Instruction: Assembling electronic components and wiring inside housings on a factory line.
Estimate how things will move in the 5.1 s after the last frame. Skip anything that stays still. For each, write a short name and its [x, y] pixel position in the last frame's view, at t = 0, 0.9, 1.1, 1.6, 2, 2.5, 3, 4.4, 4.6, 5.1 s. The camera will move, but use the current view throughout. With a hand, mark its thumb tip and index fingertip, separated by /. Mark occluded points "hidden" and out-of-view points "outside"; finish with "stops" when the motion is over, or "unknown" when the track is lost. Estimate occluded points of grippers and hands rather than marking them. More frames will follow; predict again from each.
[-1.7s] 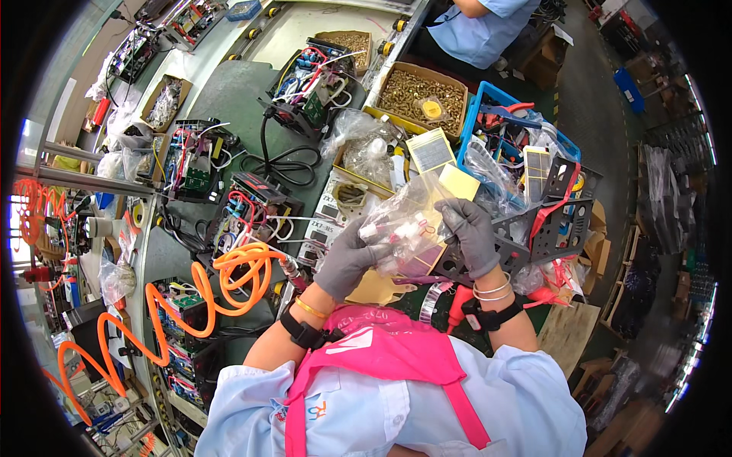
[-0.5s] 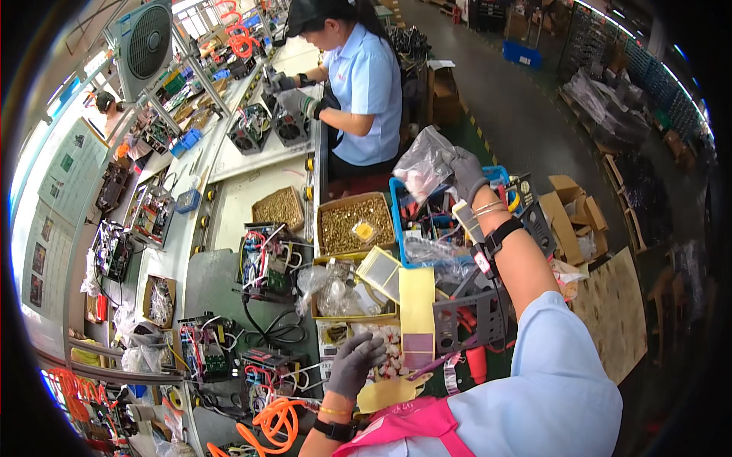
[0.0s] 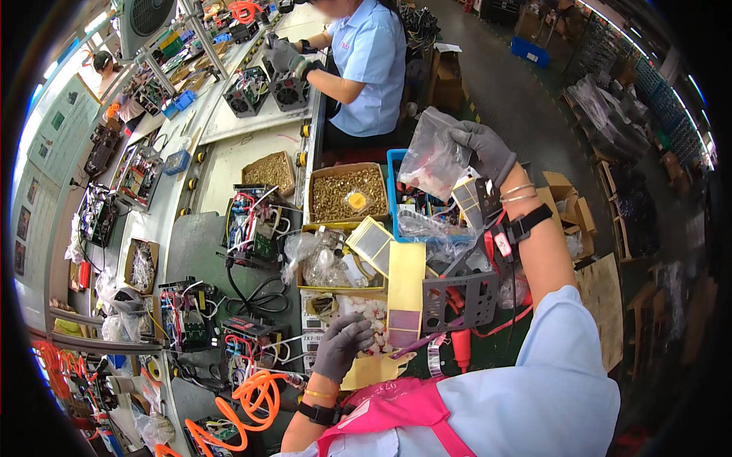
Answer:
green conveyor pallet: [249, 448] [249, 448] [249, 448] [250, 454] [266, 453] stops
coiled black power cord: hidden hidden [288, 442] [288, 442] [288, 442] [288, 442] outside outside outside outside
left hand: [353, 328]/[358, 316] [340, 415]/[339, 402] [328, 453]/[328, 445] outside outside outside outside outside/[300, 456] outside outside
right hand: [453, 130]/[447, 130] [386, 261]/[378, 249] [342, 395]/[331, 391] [325, 441]/[298, 428] [316, 441]/[302, 430] [307, 441]/[296, 426] outside [298, 444]/[278, 452] [304, 449]/[283, 454] [301, 447]/[274, 454]

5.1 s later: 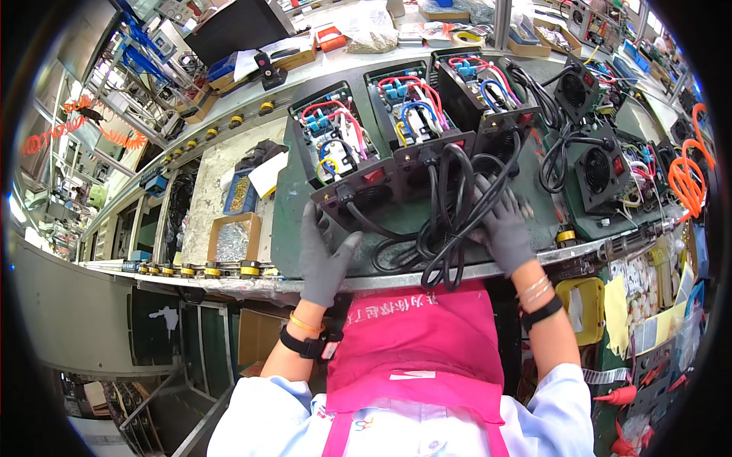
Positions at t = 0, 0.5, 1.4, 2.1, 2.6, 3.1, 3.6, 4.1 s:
green conveyor pallet: [406, 189] [406, 189] [396, 180] [405, 184] [367, 185] [324, 204] [270, 202] [270, 202]
open black housing with wiring: [341, 151] [345, 132] [176, 179] stops
left hand: [356, 235]/[315, 206] [359, 191]/[335, 172] [260, 261]/[245, 251] [281, 205]/[284, 207] [242, 202]/[230, 180] [226, 244]/[202, 232] [357, 237]/[337, 217] [370, 237]/[357, 218]
right hand: [474, 237]/[472, 190] [513, 205]/[532, 169] [542, 171]/[542, 174] [531, 163]/[535, 159] [524, 182]/[529, 183] [420, 190]/[423, 165] [393, 297]/[378, 268] [390, 294]/[380, 274]

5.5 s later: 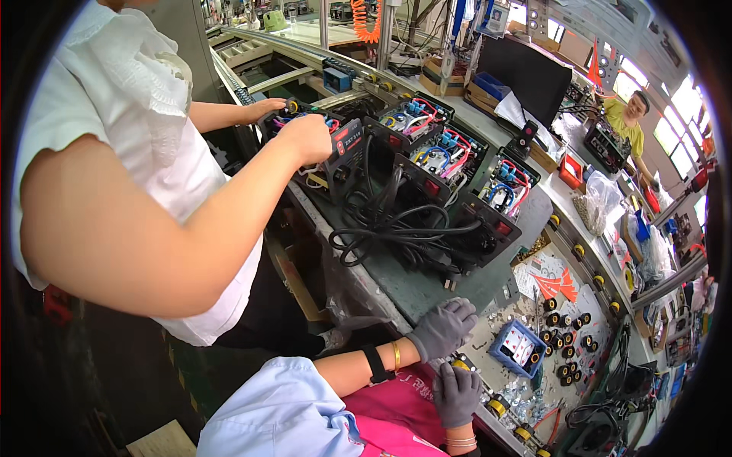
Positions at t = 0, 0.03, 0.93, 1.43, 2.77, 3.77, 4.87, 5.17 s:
pneumatic screwdriver with orange coiled hose: hidden hidden hidden hidden hidden [471, 261] [494, 152] hidden
left hand: [470, 337]/[475, 317] [470, 337]/[475, 317] [469, 334]/[474, 316] [467, 334]/[473, 316] [449, 320]/[461, 308] [399, 274]/[441, 294] [460, 323]/[463, 314] [451, 317]/[461, 311]
right hand: [438, 378]/[446, 365] [438, 378]/[446, 365] [438, 376]/[446, 365] [438, 375]/[446, 363] outside [523, 240]/[524, 218] [514, 286]/[533, 252] [570, 396]/[584, 387]

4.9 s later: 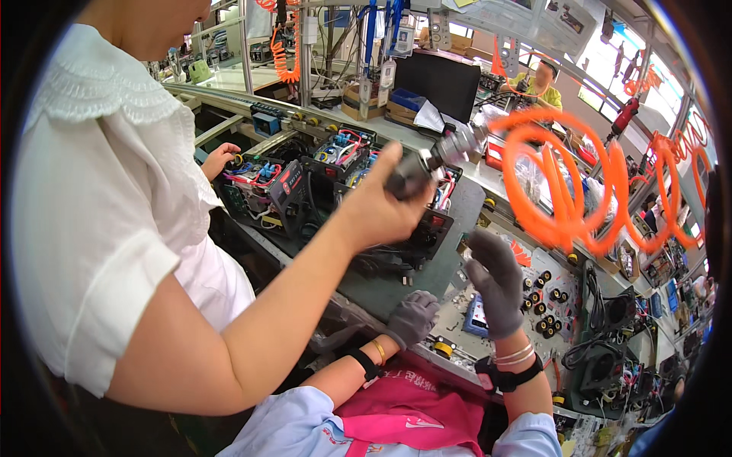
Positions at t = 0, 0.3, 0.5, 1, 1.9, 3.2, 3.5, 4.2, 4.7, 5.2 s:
green conveyor pallet: [612, 343] [612, 343] [612, 343] [622, 357] [591, 347] [544, 327] stops
left hand: [436, 317]/[436, 309] [427, 314]/[434, 307] [477, 338]/[473, 327] [552, 387]/[546, 384] [525, 359]/[522, 353] [438, 292]/[441, 280] [449, 303]/[447, 284] [441, 293]/[436, 277] [443, 319]/[433, 299] [462, 332]/[460, 297]
right hand: [471, 269]/[479, 237] [562, 345]/[571, 333] [580, 386]/[589, 380] [560, 394]/[572, 390] [515, 379]/[516, 381] unknown

